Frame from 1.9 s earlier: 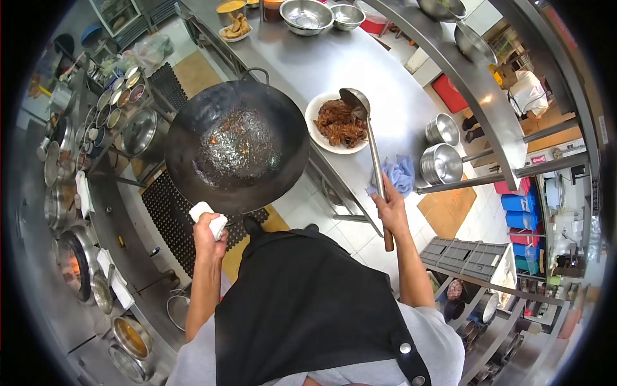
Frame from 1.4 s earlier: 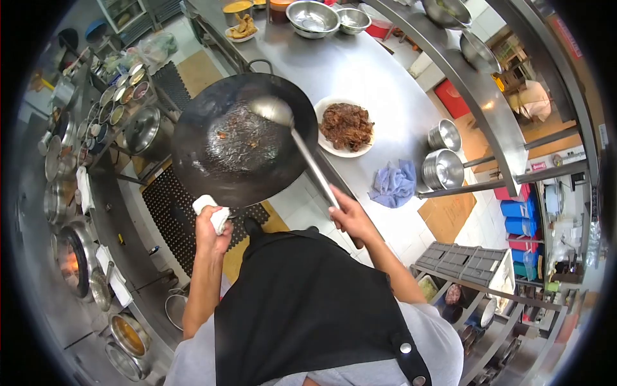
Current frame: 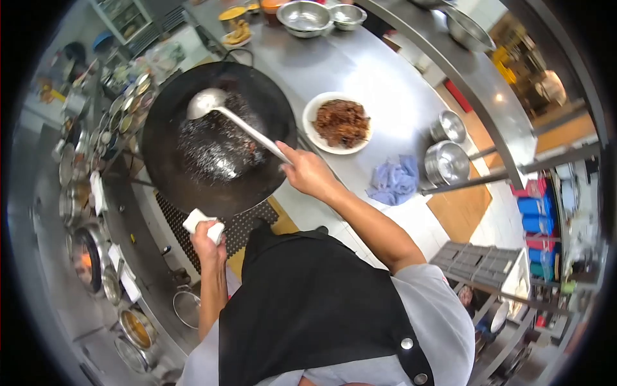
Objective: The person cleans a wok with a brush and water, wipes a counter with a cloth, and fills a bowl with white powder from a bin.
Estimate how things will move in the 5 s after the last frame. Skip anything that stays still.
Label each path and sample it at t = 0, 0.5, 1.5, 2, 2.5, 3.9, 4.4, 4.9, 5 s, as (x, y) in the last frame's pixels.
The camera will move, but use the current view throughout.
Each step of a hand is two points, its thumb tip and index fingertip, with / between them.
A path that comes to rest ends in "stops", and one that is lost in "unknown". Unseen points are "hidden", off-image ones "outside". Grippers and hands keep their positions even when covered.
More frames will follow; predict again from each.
black wok: (220, 139) (206, 164) (106, 160) (86, 206) (80, 254) (83, 262) stops
long steel ladle with wooden grip: (253, 133) (249, 139) (84, 169) (54, 183) (51, 216) (54, 215) (60, 208) (58, 224) (57, 223)
folded white cloth: (203, 225) (188, 227) (99, 213) (90, 230) (82, 262) (98, 273) (83, 265) (82, 261) (88, 261)
left hand: (207, 218)/(210, 216) (191, 220)/(192, 220) (99, 208)/(100, 206) (88, 226)/(90, 227) (80, 259)/(82, 260) (95, 270)/(98, 270) (81, 273)/(83, 264) (78, 261)/(82, 261) (84, 264)/(89, 264)
right hand: (287, 166)/(281, 141) (271, 187)/(276, 166) (78, 169)/(79, 157) (53, 170)/(53, 170) (60, 210)/(60, 210) (60, 209)/(61, 210) (63, 205)/(63, 206) (61, 212)/(62, 217) (60, 210)/(61, 212)

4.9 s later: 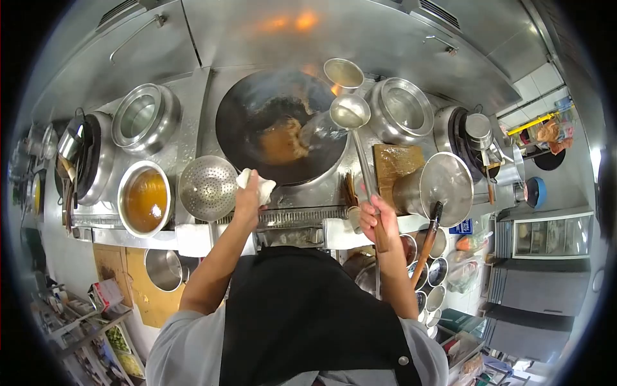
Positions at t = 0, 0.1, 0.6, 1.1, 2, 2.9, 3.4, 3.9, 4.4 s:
long steel ladle with wooden grip: (363, 164) (368, 156) (404, 121) (362, 153) (406, 125) (379, 198) (369, 195) stops
folded white cloth: (256, 184) (252, 197) (222, 234) (257, 183) (228, 254) (192, 287) (238, 233) (257, 181) (253, 181)
bamboo wok brush: (352, 203) (352, 203) (352, 203) (352, 203) (352, 203) (352, 203) (348, 220) (262, 122) (257, 110)
left hand: (260, 173)/(259, 178) (249, 184)/(250, 185) (227, 229)/(221, 218) (265, 175)/(266, 176) (234, 252)/(227, 240) (198, 287)/(192, 273) (241, 224)/(246, 218) (263, 179)/(256, 176) (259, 178)/(251, 176)
right hand: (376, 194)/(367, 187) (381, 194)/(377, 187) (406, 124)/(405, 126) (374, 179)/(361, 170) (408, 133)/(406, 134) (377, 228)/(386, 216) (353, 232)/(362, 215) (263, 135)/(266, 127) (260, 125)/(263, 118)

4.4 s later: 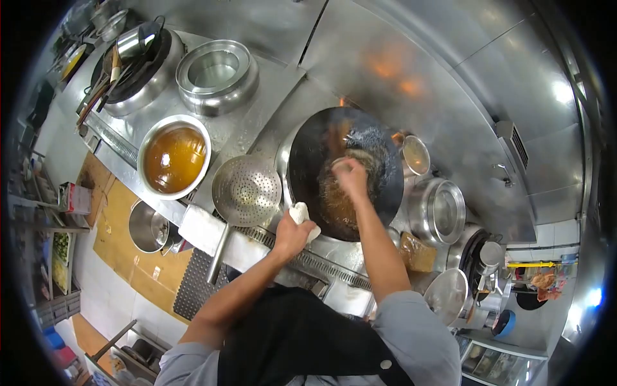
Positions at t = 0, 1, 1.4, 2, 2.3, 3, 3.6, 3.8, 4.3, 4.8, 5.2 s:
folded white cloth: (304, 219) (299, 208) (299, 208) (297, 205) (298, 205) (299, 211) (300, 213) (300, 214) (301, 213) (280, 184) (300, 182)
bamboo wok brush: (336, 150) (342, 165) (352, 149) (379, 168) (386, 149) (338, 205) (383, 156) (328, 152) (441, 224) (360, 326) (372, 327)
left hand: (313, 222)/(303, 212) (305, 211)/(291, 201) (304, 211)/(290, 202) (304, 209)/(287, 197) (303, 209)/(288, 197) (307, 213)/(292, 200) (309, 216)/(309, 208) (310, 215)/(308, 210) (313, 213)/(313, 213) (291, 187)/(289, 188) (307, 189)/(307, 183)
right hand: (334, 167)/(338, 160) (341, 173)/(345, 169) (344, 165)/(350, 158) (384, 188)/(385, 173) (399, 163)/(398, 157) (346, 220)/(348, 211) (386, 180)/(387, 176) (330, 173)/(330, 167) (429, 248)/(437, 238) (349, 338)/(362, 334) (361, 341)/(373, 336)

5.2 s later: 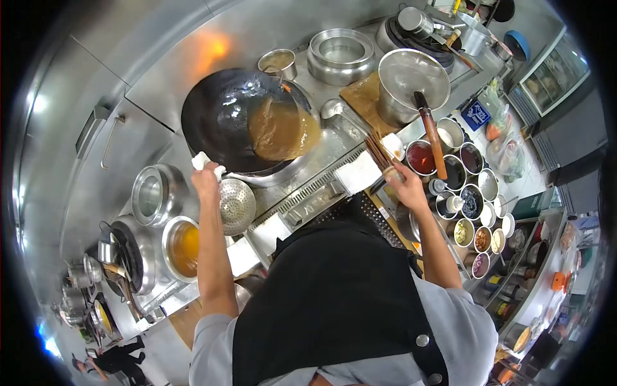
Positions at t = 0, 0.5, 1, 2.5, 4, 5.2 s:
black wok: (248, 122) (242, 108) (238, 132) (253, 125) stops
long steel ladle with wooden grip: (362, 132) (362, 132) (362, 132) (343, 35) (340, 69) (344, 60)
folded white cloth: (207, 164) (208, 151) (206, 177) (253, 173) stops
bamboo wok brush: (384, 158) (308, 66) (328, 111) (343, 149) stops
left hand: (214, 161)/(212, 160) (219, 150)/(207, 147) (212, 172)/(204, 172) (256, 165)/(254, 166) (250, 162)/(255, 165) (251, 163)/(253, 165)
right hand: (390, 176)/(396, 162) (310, 73)/(316, 68) (334, 120)/(332, 113) (331, 55)/(340, 41) (352, 77)/(352, 82) (345, 65)/(346, 68)

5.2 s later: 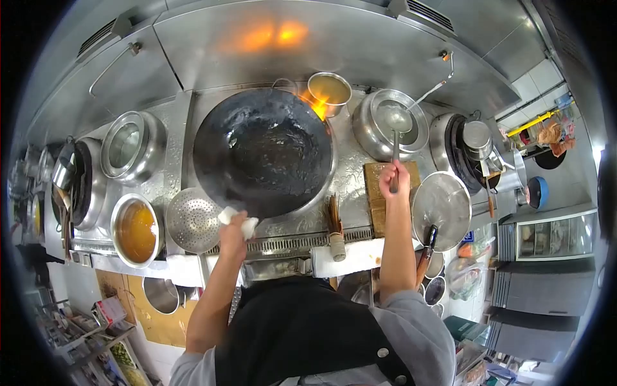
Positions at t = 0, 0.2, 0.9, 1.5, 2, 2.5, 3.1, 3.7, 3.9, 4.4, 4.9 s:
long steel ladle with wooden grip: (396, 145) (383, 161) (404, 144) (411, 131) (389, 77) (152, 126) (145, 146) (135, 152) (117, 177) (218, 178) (368, 211)
folded white cloth: (238, 221) (238, 221) (171, 303) (226, 344) (224, 331) (201, 333) (203, 342) (185, 329) (183, 336) (179, 320) (205, 314)
left hand: (242, 210)/(242, 211) (242, 214)/(242, 214) (182, 307)/(173, 297) (232, 336)/(224, 334) (233, 328)/(223, 325) (203, 329)/(205, 330) (208, 339)/(204, 336) (188, 327)/(185, 324) (189, 334)/(185, 332) (192, 321)/(175, 314) (211, 314)/(208, 305)
right hand: (395, 158)/(395, 164) (390, 190)/(385, 191) (386, 168)/(387, 165) (397, 143)/(398, 145) (385, 102)/(388, 98) (149, 168)/(150, 146) (134, 169)/(135, 168) (132, 179)/(133, 166) (108, 185)/(110, 187) (218, 220)/(224, 218) (364, 253)/(374, 233)

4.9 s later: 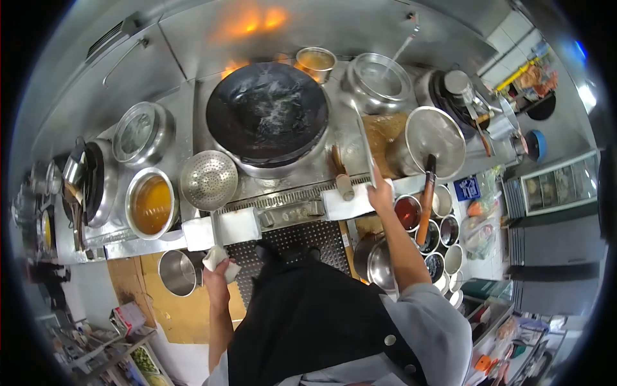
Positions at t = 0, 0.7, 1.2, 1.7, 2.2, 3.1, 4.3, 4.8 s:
black wok: (267, 113) (268, 112) (265, 111) (264, 110) (268, 113) (265, 99) (268, 109) (267, 112)
long steel ladle with wooden grip: (366, 150) (363, 163) (363, 163) (363, 163) (363, 163) (363, 163) (364, 165) (386, 110)
folded white cloth: (221, 262) (249, 160) (239, 158) (242, 159) (249, 162) (218, 130) (245, 159) (245, 160)
bamboo wok brush: (341, 175) (341, 184) (242, 111) (233, 116) (319, 103) (374, 146) (340, 169) (340, 169)
left hand: (226, 259)/(223, 252) (255, 150)/(256, 154) (244, 155)/(242, 154) (247, 153)/(246, 152) (255, 155)/(257, 155) (226, 130)/(221, 122) (249, 151)/(246, 154) (250, 152)/(248, 154)
right hand: (370, 185)/(375, 164) (345, 200)/(348, 186) (248, 119)/(253, 115) (243, 125)/(243, 122) (327, 133)/(332, 117) (378, 164)/(387, 154) (372, 198)/(375, 188) (377, 133)/(380, 125)

